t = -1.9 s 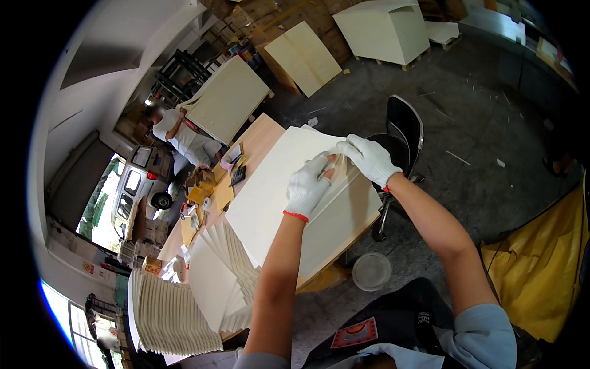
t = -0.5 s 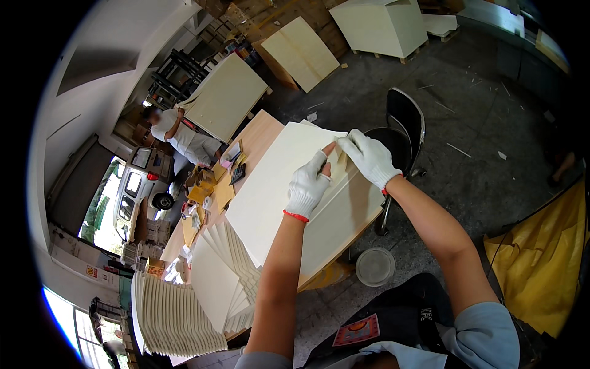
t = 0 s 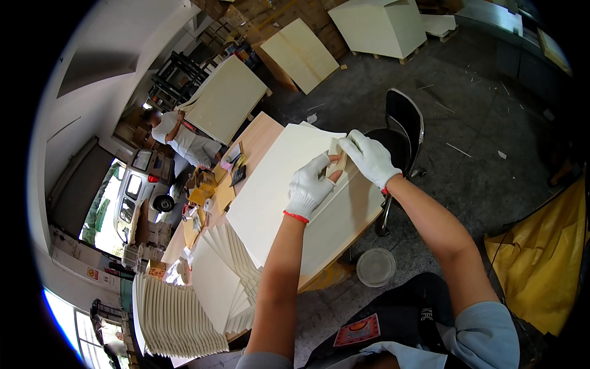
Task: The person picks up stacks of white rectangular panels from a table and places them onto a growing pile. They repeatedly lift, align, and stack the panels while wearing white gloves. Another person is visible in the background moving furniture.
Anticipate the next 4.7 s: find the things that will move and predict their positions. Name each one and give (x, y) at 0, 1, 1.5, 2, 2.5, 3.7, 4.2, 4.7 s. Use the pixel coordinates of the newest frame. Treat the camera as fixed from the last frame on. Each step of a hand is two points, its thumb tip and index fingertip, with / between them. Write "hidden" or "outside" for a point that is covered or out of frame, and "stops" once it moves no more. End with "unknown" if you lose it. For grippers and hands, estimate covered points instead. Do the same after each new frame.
right hand: (342, 142)/(351, 147) (343, 141)/(351, 147) (353, 157)/(362, 154) (343, 141)/(347, 147) (343, 142)/(350, 146) (343, 142)/(351, 149) (353, 152)/(362, 153) (342, 148)/(349, 150)

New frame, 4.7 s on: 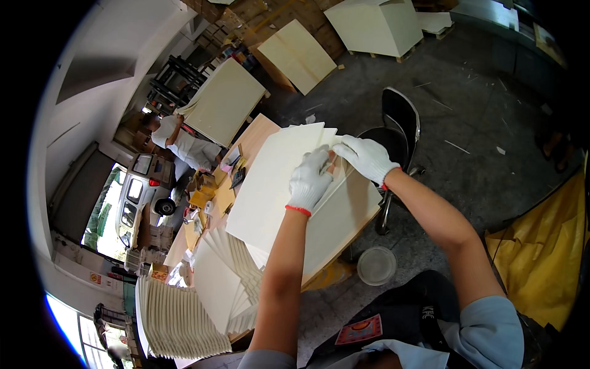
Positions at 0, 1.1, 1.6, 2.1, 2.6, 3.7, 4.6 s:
fanned bunch of white panels: (277, 184) (277, 185) (278, 183) (279, 183) (280, 182) (272, 197) (303, 233)
left hand: (329, 168)/(330, 154) (331, 171)/(331, 157) (336, 174)/(336, 160) (330, 172)/(336, 162) (336, 175)/(336, 161) (307, 250)/(302, 243) (279, 282)/(298, 260)
right hand: (337, 148)/(345, 150) (340, 145)/(347, 150) (341, 145)/(348, 149) (341, 155)/(350, 151) (344, 146)/(353, 154) (295, 194)/(305, 190) (378, 214)/(375, 204)

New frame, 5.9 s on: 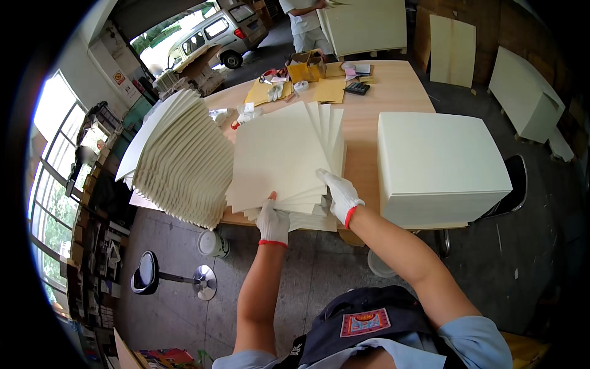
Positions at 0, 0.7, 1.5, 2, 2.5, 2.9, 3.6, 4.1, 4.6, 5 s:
thin bunch of white panels: (441, 152) (441, 152) (441, 152) (441, 152) (441, 152) (447, 156) (453, 148) stops
left hand: (273, 194)/(268, 191) (274, 193)/(272, 190) (264, 196)/(262, 193) (344, 232)/(340, 210) (446, 122)/(438, 106) (449, 116)/(437, 112) (481, 171)/(487, 167) (488, 182)/(490, 169) stops
right hand: (320, 170)/(321, 179) (326, 170)/(325, 177) (374, 232)/(363, 234) (488, 219)/(483, 216) (503, 197)/(507, 189) (501, 198)/(506, 196) (503, 167)/(506, 174) (513, 164)/(503, 176) stops

